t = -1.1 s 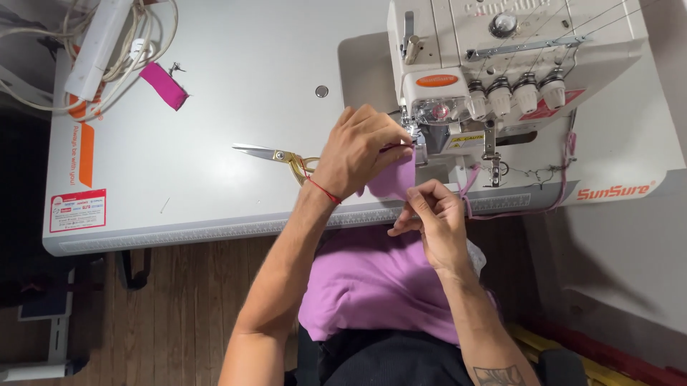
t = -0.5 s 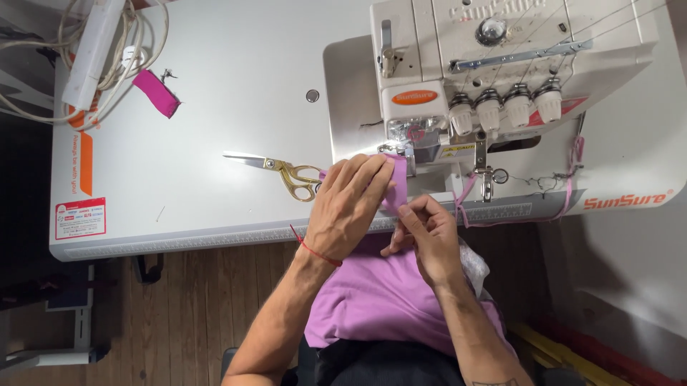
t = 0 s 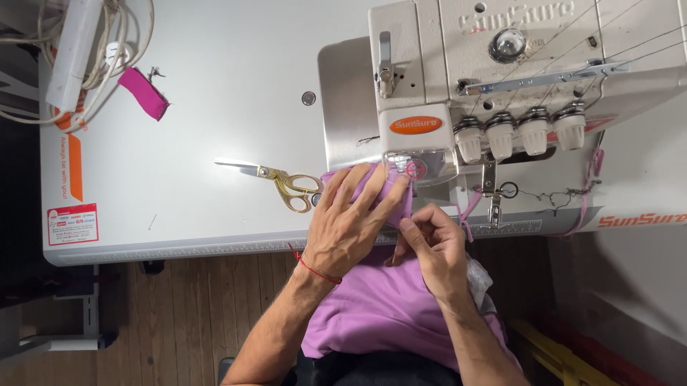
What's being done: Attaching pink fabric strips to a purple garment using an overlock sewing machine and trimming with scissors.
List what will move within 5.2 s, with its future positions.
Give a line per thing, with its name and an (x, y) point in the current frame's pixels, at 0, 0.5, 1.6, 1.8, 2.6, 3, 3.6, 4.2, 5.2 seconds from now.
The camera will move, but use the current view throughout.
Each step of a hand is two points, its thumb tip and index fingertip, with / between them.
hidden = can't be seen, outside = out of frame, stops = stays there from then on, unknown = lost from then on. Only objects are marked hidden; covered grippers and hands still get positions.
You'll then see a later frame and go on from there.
small purple fabric piece: (371, 189) (371, 180) (368, 177) (366, 179) (366, 179) (365, 178) (365, 176) (368, 180) (365, 174)
left hand: (390, 202)/(403, 178) (392, 192)/(389, 168) (396, 195)/(389, 165) (399, 196)/(388, 164) (398, 195)/(390, 166) (399, 195)/(389, 165) (399, 192)/(390, 163) (332, 178)/(318, 153) (385, 194)/(375, 185)
right hand: (402, 222)/(402, 233) (407, 204)/(407, 214) (412, 199)/(407, 215) (420, 200)/(406, 214) (411, 202)/(402, 210) (413, 200)/(404, 212) (411, 198)/(403, 215) (412, 198)/(407, 216) (418, 210)/(425, 203)

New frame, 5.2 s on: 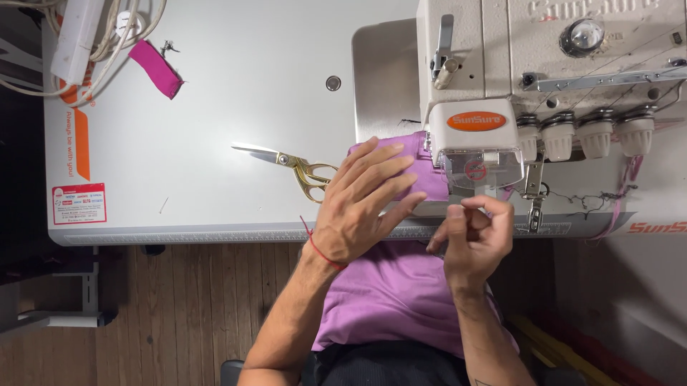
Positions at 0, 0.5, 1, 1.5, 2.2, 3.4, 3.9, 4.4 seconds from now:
small purple fabric piece: (404, 167) (402, 167) (403, 161) (407, 154) (403, 143) (402, 123) (401, 108) (397, 90)
gold-handled scissors: (292, 162) (292, 162) (292, 162) (292, 162) (292, 162) (292, 162) (274, 175) (322, 227)
left hand: (424, 190)/(414, 180) (428, 187)/(424, 162) (431, 181)/(429, 157) (428, 169)/(421, 137) (426, 160)/(423, 118) (423, 142)/(433, 88) (423, 127)/(429, 80) (415, 110)/(414, 54)
right hand: (452, 207)/(459, 201) (427, 217)/(441, 189) (422, 212)/(443, 182) (420, 200)/(439, 168) (426, 200)/(449, 165) (323, 232)/(320, 214) (328, 218)/(319, 209) (365, 242)/(334, 212)

